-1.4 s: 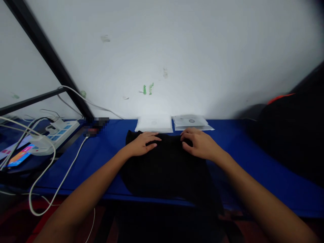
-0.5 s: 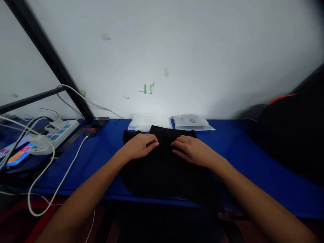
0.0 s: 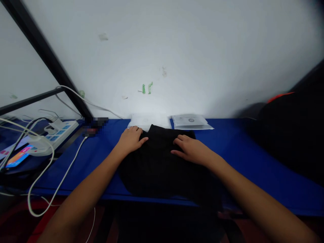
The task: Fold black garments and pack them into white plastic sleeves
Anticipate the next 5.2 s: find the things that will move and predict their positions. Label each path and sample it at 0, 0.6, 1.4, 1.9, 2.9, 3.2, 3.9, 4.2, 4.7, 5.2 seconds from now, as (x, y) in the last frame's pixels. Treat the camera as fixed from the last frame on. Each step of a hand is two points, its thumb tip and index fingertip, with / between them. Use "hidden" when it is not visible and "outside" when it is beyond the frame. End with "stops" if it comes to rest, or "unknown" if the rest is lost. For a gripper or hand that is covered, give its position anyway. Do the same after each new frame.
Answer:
white plastic sleeve: (191, 122) (191, 122) (191, 122) (191, 122) (185, 120) (184, 121) (160, 134) (161, 132) (160, 137) (166, 136)
left hand: (147, 138)/(142, 134) (151, 145)/(148, 143) (153, 153)/(159, 147) (162, 175)/(166, 146) (167, 170)/(164, 144) (166, 170)/(165, 144) (156, 139)/(158, 139) (146, 127)/(145, 129) (164, 148)/(166, 144) (157, 137)/(158, 139)
right hand: (173, 151)/(174, 146) (175, 149)/(177, 146) (178, 172)/(182, 174) (187, 178)/(182, 174) (196, 127)/(189, 119) (195, 128)/(188, 120) (170, 140)/(166, 134) (179, 136)/(175, 134) (169, 148)/(166, 148) (180, 140)/(174, 143)

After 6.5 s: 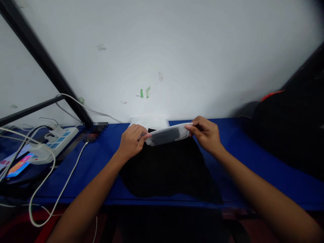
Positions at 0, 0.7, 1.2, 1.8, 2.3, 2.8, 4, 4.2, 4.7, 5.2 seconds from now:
white plastic sleeve: (169, 134) (169, 131) (170, 142) (159, 139) (160, 138) (148, 126) stops
small black garment: (166, 136) (165, 129) (170, 142) (164, 146) (165, 147) (190, 139) (167, 150) (165, 149) stops
left hand: (151, 134)/(147, 136) (151, 134)/(147, 134) (156, 143)/(155, 144) (152, 142)/(151, 147) (154, 143)/(155, 138) (129, 121)/(131, 122) (170, 171)/(169, 139) (164, 160)/(168, 137) (164, 154)/(162, 143) (155, 150)/(159, 146)
right hand: (187, 125)/(190, 130) (189, 127)/(188, 127) (182, 134)/(183, 133) (165, 154)/(162, 146) (173, 152)/(168, 148) (192, 146)/(192, 130) (176, 151)/(161, 151) (177, 148)/(161, 141) (177, 147)/(165, 141) (176, 148)/(167, 148)

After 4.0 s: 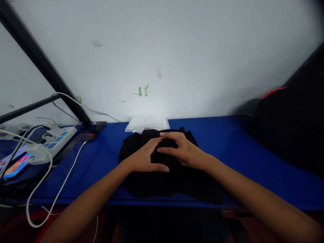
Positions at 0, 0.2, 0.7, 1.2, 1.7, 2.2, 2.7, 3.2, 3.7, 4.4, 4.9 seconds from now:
small black garment: (165, 150) (163, 148) (163, 146) (161, 147) (162, 145) (159, 145) (164, 145) stops
left hand: (168, 171)/(168, 138) (163, 160)/(166, 136) (162, 153)/(161, 142) (153, 150)/(157, 146) (159, 144)/(155, 140) (145, 142)/(151, 137) (146, 151)/(152, 142) (151, 143)/(142, 147) (133, 150)/(140, 144) (145, 145)/(149, 143) (138, 133)/(135, 133)
right hand: (175, 150)/(159, 150) (176, 148)/(159, 141) (176, 147)/(163, 140) (175, 148)/(165, 148) (176, 148)/(164, 147) (178, 148)/(165, 147) (183, 138)/(177, 135) (189, 138)/(180, 137) (197, 139)/(185, 144) (186, 140)/(180, 140) (186, 131)/(184, 125)

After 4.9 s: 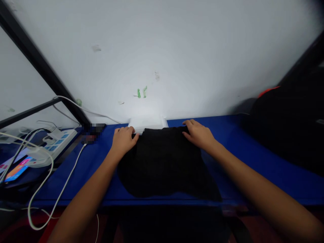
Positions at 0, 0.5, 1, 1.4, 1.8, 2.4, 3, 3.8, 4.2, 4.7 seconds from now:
left hand: (138, 134)/(134, 134) (147, 145)/(142, 141) (148, 150)/(143, 150) (148, 163)/(151, 157) (158, 161)/(159, 157) (158, 162)/(160, 153) (158, 162)/(160, 153) (158, 162)/(159, 153) (158, 161)/(159, 152) (157, 168)/(158, 150)
right hand: (185, 131)/(183, 125) (173, 149)/(175, 146) (177, 148)/(182, 148) (179, 165)/(185, 165) (172, 157)/(172, 156) stops

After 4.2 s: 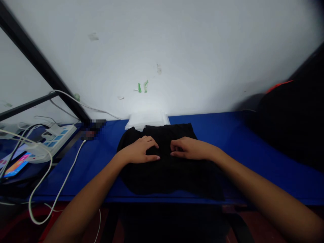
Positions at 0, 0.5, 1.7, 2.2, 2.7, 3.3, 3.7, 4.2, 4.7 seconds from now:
left hand: (159, 159)/(160, 150) (158, 166)/(159, 147) (140, 138)/(135, 142) (148, 139)/(153, 130) (146, 136)/(147, 135) (144, 134)/(141, 131) (133, 133)/(132, 131) (133, 130)/(134, 130) (143, 140)/(141, 142)
right hand: (172, 155)/(174, 153) (172, 156)/(174, 154) (188, 138)/(187, 138) (183, 130)/(179, 126) (185, 131)/(184, 129) (182, 143)/(183, 142) (181, 144)/(182, 144) stops

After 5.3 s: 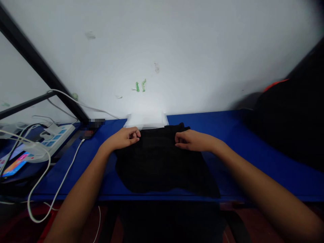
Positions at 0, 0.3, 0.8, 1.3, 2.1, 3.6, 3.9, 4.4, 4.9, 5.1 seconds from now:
left hand: (138, 139)/(140, 138) (136, 137)/(138, 137) (140, 140)/(140, 140) (140, 142)/(140, 140) (141, 142)/(141, 140) (144, 143)/(141, 138) (137, 146)/(132, 142) unknown
right hand: (177, 146)/(178, 144) (176, 146)/(178, 145) (176, 146)/(178, 145) (177, 146)/(178, 145) (176, 146)/(178, 146) (176, 147)/(178, 146) (177, 146)/(178, 146) (172, 148)/(168, 144) (169, 159)/(161, 148) (169, 157)/(162, 147)

